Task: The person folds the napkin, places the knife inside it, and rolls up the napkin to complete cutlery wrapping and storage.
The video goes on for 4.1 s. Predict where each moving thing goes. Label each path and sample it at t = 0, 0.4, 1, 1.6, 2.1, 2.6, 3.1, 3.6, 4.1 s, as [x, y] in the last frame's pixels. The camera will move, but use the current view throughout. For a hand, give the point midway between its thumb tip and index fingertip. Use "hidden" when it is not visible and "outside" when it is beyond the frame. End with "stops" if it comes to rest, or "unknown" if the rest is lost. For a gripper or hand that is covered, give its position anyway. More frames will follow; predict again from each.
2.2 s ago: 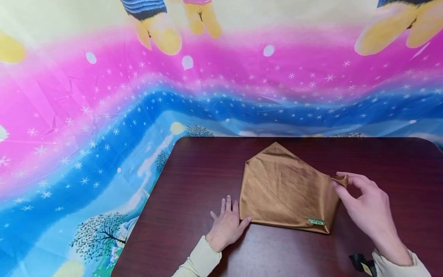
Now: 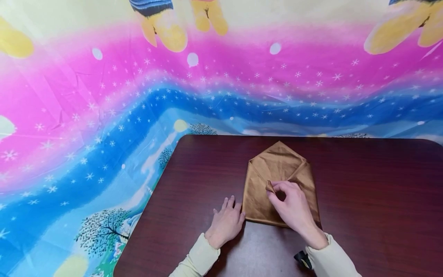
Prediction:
left hand: [244, 210] [242, 206] [247, 206] [242, 219] [242, 217] [254, 217] [257, 225] [255, 224] [254, 219]
right hand: [272, 194] [261, 200] [257, 210] [274, 216] [295, 218] [296, 217] [299, 222] [306, 229] [313, 233]

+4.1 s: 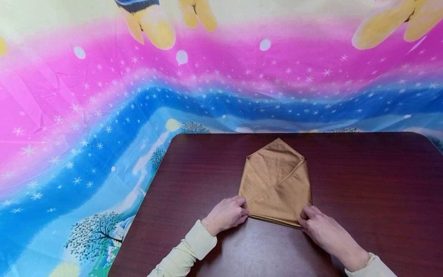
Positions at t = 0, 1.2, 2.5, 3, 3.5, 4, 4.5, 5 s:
left hand: [248, 216] [246, 212] [245, 212] [248, 212] [247, 217] [247, 223] [241, 217] [240, 209]
right hand: [306, 228] [311, 222] [310, 215] [308, 217] [308, 222] [308, 228] [308, 227] [314, 223]

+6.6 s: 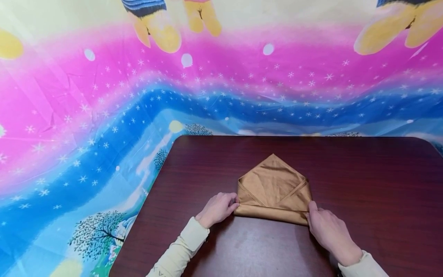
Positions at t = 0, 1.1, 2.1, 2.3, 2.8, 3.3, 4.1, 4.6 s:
left hand: [240, 206] [241, 212] [236, 209] [236, 209] [234, 211] [236, 208] [242, 214] [239, 215]

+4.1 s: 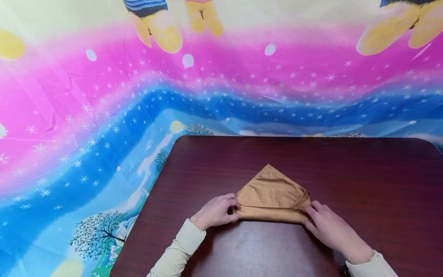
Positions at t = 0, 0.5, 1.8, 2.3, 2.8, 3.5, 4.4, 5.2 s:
golden-brown cloth napkin: [271, 199] [271, 198] [269, 202] [269, 202] [270, 203] [270, 203] [270, 205] [272, 208]
left hand: [243, 214] [240, 215] [239, 205] [239, 205] [239, 209] [238, 214] [238, 205] [238, 205]

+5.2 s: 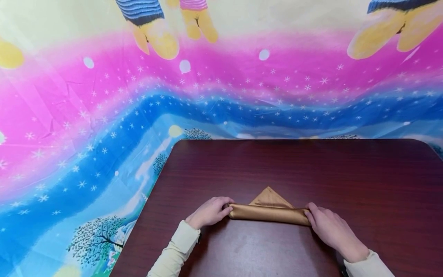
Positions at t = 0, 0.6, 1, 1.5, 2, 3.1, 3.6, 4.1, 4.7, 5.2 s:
right hand: [310, 215] [308, 216] [307, 221] [307, 218] [307, 213] [307, 209] [309, 209] [305, 217] [306, 211] [307, 205]

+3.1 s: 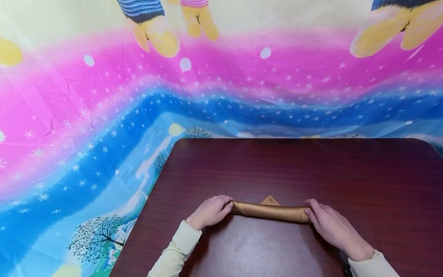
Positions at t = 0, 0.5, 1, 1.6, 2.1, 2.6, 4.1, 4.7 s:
golden-brown cloth napkin: [270, 211] [271, 210] [271, 209] [270, 206] [271, 204] [276, 202] [277, 197] hidden
left hand: [235, 203] [237, 203] [239, 206] [240, 204] [240, 201] [244, 197] [243, 192] unknown
right hand: [308, 208] [310, 209] [306, 217] [307, 211] [308, 205] [313, 203] [315, 199] unknown

